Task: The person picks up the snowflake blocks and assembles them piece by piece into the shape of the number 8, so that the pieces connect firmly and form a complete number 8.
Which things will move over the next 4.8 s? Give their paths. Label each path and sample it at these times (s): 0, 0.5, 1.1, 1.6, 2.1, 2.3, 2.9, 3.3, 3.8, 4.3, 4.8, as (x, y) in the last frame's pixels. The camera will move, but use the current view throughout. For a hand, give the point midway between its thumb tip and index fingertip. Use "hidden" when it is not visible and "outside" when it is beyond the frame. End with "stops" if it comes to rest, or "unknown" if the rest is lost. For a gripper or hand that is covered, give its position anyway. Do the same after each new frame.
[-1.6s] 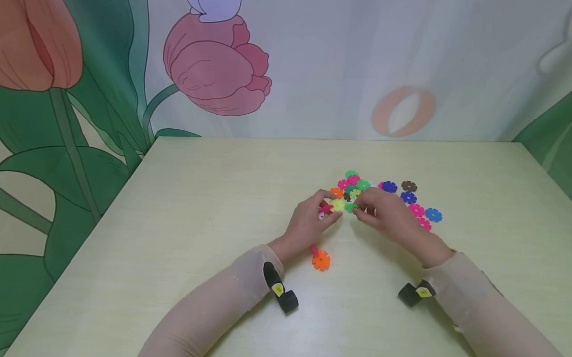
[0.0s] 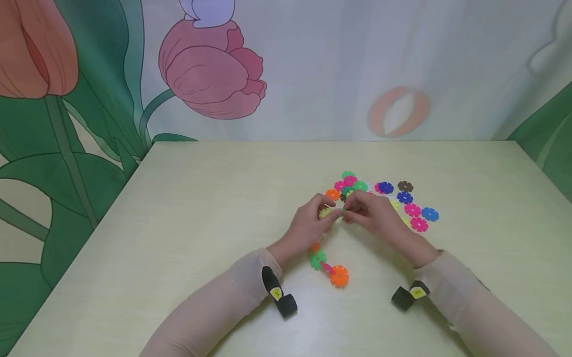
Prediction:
green snowflake block: (342, 216) (340, 210) (339, 210) (339, 210) (338, 210) (339, 209) (339, 212) (337, 213) (330, 213) stops
pink snowflake block: hidden (374, 203) (369, 199) (369, 199) (368, 200) (364, 201) (349, 211) (346, 211) (342, 209) stops
right hand: (340, 211) (351, 204) (365, 198) (365, 198) (363, 196) (359, 197) (344, 206) (341, 208) (341, 204) (354, 198) (349, 202)

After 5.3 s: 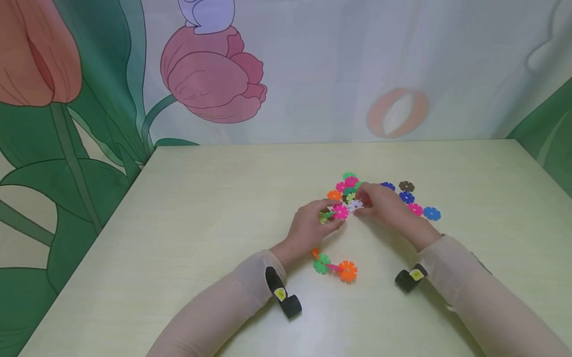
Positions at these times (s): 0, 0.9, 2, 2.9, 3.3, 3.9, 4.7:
pink snowflake block: (341, 212) (339, 212) (337, 211) (330, 209) (327, 213) stops
white snowflake block: (356, 205) (354, 210) (348, 210) (345, 210) stops
right hand: (350, 204) (353, 212) (345, 214) (345, 210) (343, 214) (367, 202) (384, 204)

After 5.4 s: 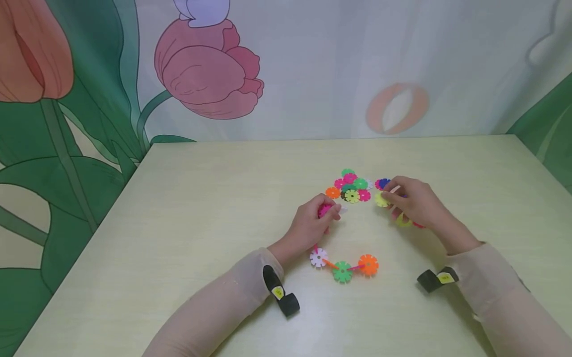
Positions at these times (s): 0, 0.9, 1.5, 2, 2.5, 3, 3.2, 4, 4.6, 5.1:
white snowflake block: (342, 210) (345, 212) (341, 212) (343, 211) (336, 209) (331, 211) stops
yellow snowflake block: (382, 199) (356, 212) (353, 212) (353, 211) (350, 206) (345, 209) stops
pink snowflake block: (414, 206) (414, 206) (414, 206) (414, 206) (414, 206) (414, 206) (413, 206) (410, 206) (412, 205) (397, 195)
right hand: (375, 196) (350, 207) (346, 207) (345, 203) (346, 202) (350, 203) (364, 198) (403, 204) (403, 203) (391, 197)

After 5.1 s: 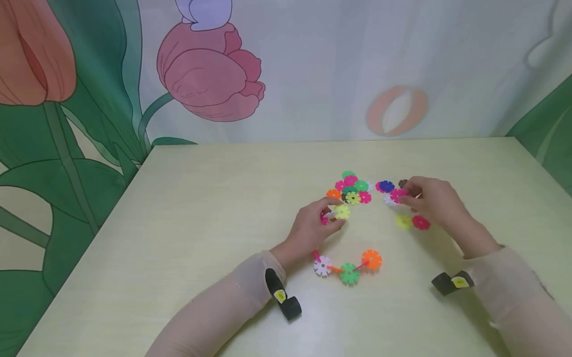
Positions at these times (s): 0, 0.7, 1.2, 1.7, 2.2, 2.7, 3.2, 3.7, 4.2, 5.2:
chain of linked snowflake blocks: (323, 265) (324, 265) (324, 267) (325, 253) (324, 260) stops
pink snowflake block: (324, 219) (325, 218) (325, 220) (326, 220) (329, 239) hidden hidden hidden hidden hidden
yellow snowflake block: (342, 212) (341, 208) (341, 211) (340, 208) (333, 212) (328, 213) stops
pink snowflake block: (399, 196) (357, 210) (354, 213) (354, 209) (350, 212) (346, 212) stops
green snowflake block: (361, 186) (361, 186) (361, 186) (361, 186) (361, 186) (361, 186) (361, 186) (361, 184) (364, 185) (356, 208)
right hand: (392, 199) (357, 213) (353, 217) (352, 211) (347, 213) (357, 205) (361, 186) (356, 186) (361, 186) (353, 203)

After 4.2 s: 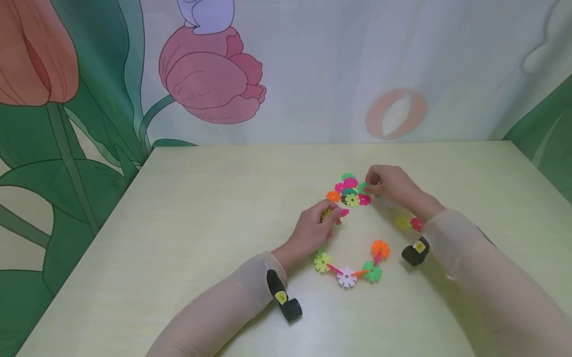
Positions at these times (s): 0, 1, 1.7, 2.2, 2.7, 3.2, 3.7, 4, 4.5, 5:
pink snowflake block: (344, 212) (345, 213) (342, 214) (338, 216) (334, 217) stops
green snowflake block: (363, 187) (356, 210) (353, 213) (350, 214) (346, 215) stops
right hand: (360, 188) (352, 205) (349, 208) (346, 207) (346, 208) (365, 197) (385, 189) (390, 186) (380, 187) (380, 188)

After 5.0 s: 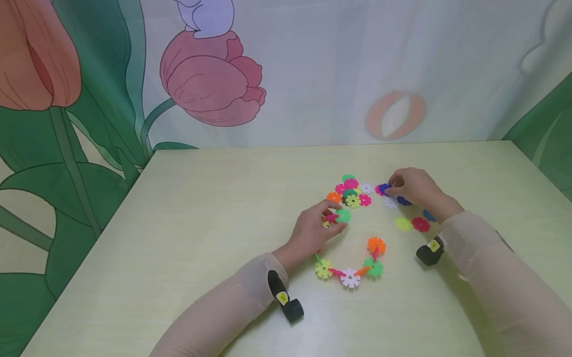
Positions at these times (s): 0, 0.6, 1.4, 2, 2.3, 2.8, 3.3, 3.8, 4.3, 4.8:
chain of linked snowflake blocks: (324, 268) (324, 269) (324, 268) (325, 269) (327, 271) (333, 279) (336, 283) stops
green snowflake block: (318, 257) (318, 258) (317, 257) (318, 259) (320, 261) (325, 268) (327, 275) stops
green snowflake block: (343, 215) (343, 216) (341, 212) (339, 215) (340, 213) (332, 215) (328, 217) stops
dark blue snowflake block: (385, 189) (385, 189) (356, 212) (349, 216) (352, 213) (349, 216) stops
right hand: (380, 189) (379, 187) (356, 214) (348, 219) (350, 215) (343, 216) (351, 210) (357, 197) stops

